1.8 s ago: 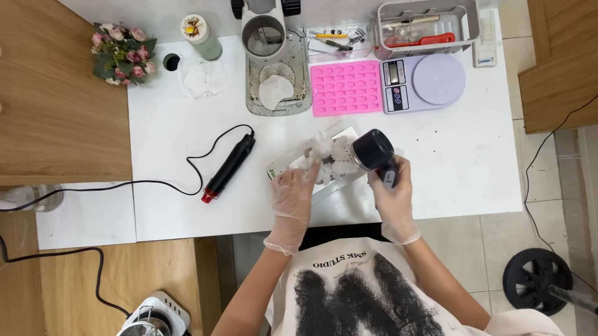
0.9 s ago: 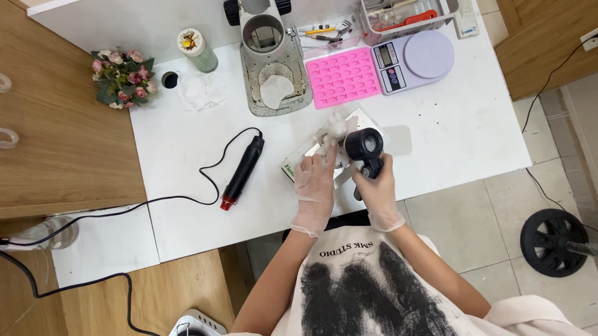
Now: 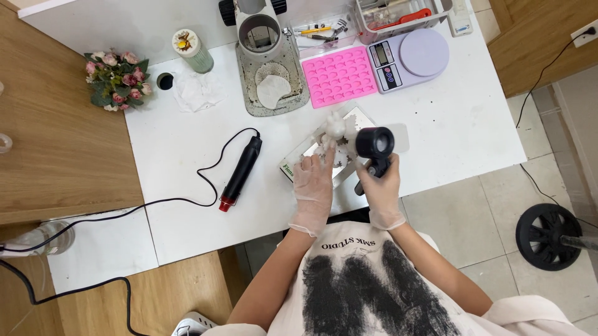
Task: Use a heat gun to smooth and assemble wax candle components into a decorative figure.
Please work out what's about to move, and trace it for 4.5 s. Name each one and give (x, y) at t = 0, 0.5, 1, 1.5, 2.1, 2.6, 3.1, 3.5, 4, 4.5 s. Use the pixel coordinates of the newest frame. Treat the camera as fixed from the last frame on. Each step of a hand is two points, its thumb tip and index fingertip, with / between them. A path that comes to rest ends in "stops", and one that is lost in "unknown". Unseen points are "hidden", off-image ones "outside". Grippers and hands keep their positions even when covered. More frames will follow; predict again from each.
black handheld mini fan: (376, 153) (369, 159) (379, 155) (371, 159) (364, 161) (366, 160) (367, 158) (367, 160) (375, 158) (379, 158)

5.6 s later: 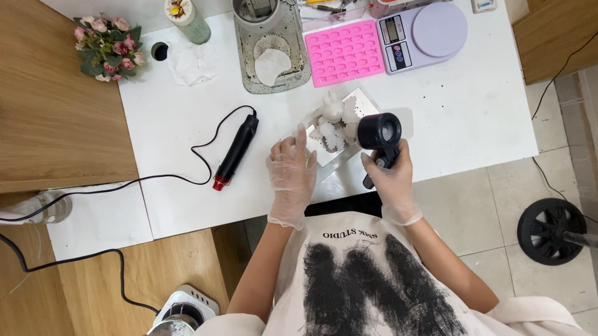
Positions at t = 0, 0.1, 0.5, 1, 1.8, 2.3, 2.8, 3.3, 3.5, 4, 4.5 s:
black handheld mini fan: (380, 142) (382, 140) (377, 140) (373, 140) (374, 141) (378, 140) (388, 140) (392, 139) stops
left hand: (313, 156)/(300, 127) (315, 154)/(303, 127) (318, 153)/(305, 129) (325, 159)/(312, 133) (328, 162)/(314, 130) (328, 161)/(312, 132) (336, 161)/(329, 135) (350, 175)/(361, 144) (350, 175)/(360, 143) (356, 170)/(366, 137) (362, 165)/(362, 125)

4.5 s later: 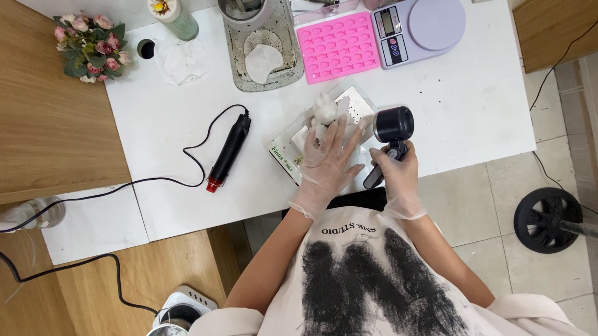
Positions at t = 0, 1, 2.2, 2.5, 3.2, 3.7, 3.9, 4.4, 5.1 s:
black handheld mini fan: (393, 136) (389, 134) (395, 127) (374, 147) (375, 151) (407, 131) (432, 116) (434, 107) (411, 101)
left hand: (361, 165)/(362, 124) (360, 164)/(362, 130) (325, 170)/(299, 146) (324, 170)/(297, 145) (324, 167)/(293, 136) (359, 160)/(310, 124) (363, 155)/(313, 130) (373, 165)/(328, 148) (374, 154)/(339, 134)
right hand: (373, 152)/(387, 144) (369, 150)/(382, 140) (373, 146)/(390, 134) (367, 165)/(380, 150) (362, 165)/(376, 153) (392, 154)/(399, 137) (419, 140)/(423, 123) (427, 132)/(429, 113) (406, 127)/(410, 104)

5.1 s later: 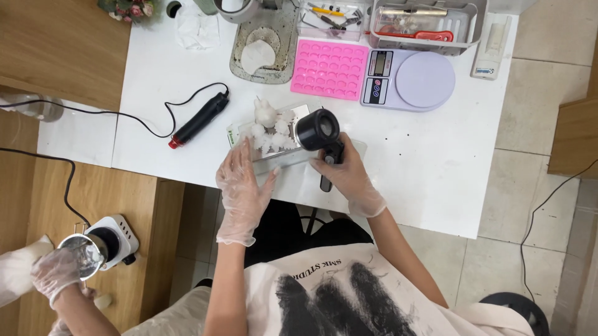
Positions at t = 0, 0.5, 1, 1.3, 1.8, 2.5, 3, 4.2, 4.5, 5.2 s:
black handheld mini fan: (322, 139) (327, 117) (302, 115) (300, 120) (275, 122) (274, 127) (331, 122) (334, 124) (334, 123) (357, 128)
left hand: (278, 172)/(245, 140) (273, 169)/(240, 141) (268, 178)/(239, 151) (265, 176)/(237, 150) (258, 166)/(248, 143) (264, 156)/(261, 132) (294, 148)/(278, 120) (299, 145)/(279, 117) (299, 144)/(280, 116) (288, 134)/(276, 114)
right hand: (310, 159)/(322, 142) (316, 140)/(330, 125) (300, 140)/(316, 118) (299, 144)/(317, 121) (288, 145)/(298, 118) (277, 155)/(292, 124) (318, 146)/(335, 131) (323, 147)/(339, 134) (322, 147)/(339, 134) (341, 143)/(352, 125)

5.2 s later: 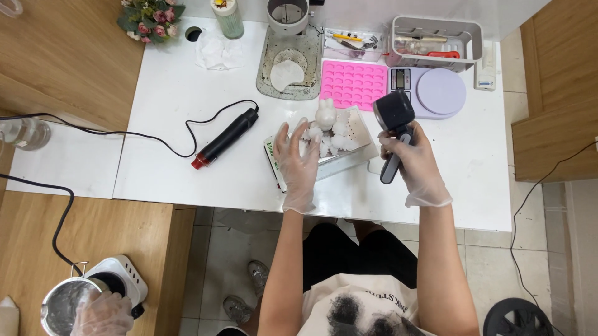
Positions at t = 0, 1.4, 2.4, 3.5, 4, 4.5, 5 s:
black handheld mini fan: (396, 126) (473, 148) (415, 103) (475, 115) (477, 133) (479, 148) (443, 146)
left hand: (320, 141)/(307, 123) (337, 151)/(325, 130) (407, 126)/(402, 117) (153, 234)/(147, 235) (112, 271)/(130, 277) (108, 293)/(125, 291) (255, 138)/(265, 122)
right hand: (383, 141)/(388, 125) (483, 138)/(446, 141) (444, 93)/(400, 91) (494, 92)/(455, 97) unknown

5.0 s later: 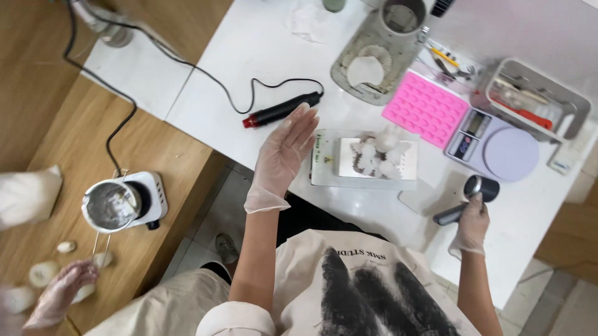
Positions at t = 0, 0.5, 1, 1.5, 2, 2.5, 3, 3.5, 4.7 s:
black handheld mini fan: (473, 198) (462, 200) (458, 205) (476, 198) (476, 198) (477, 197) (467, 201) (469, 204) (468, 199)
left hand: (285, 120)/(302, 107) (371, 126)/(383, 121) (426, 187)/(437, 185) (408, 214)/(414, 205) (395, 206)/(402, 195) (395, 205)/(401, 196) (414, 222)/(427, 218) (425, 222)/(442, 223) (379, 157)/(371, 140)
right hand: (477, 195)/(467, 200) (457, 197)/(462, 207) (453, 200)/(464, 210) (450, 217)/(446, 209) (424, 204)/(421, 196) (459, 209)/(470, 211) (454, 209)/(461, 217) (457, 211)/(465, 223) (458, 206)/(470, 217)

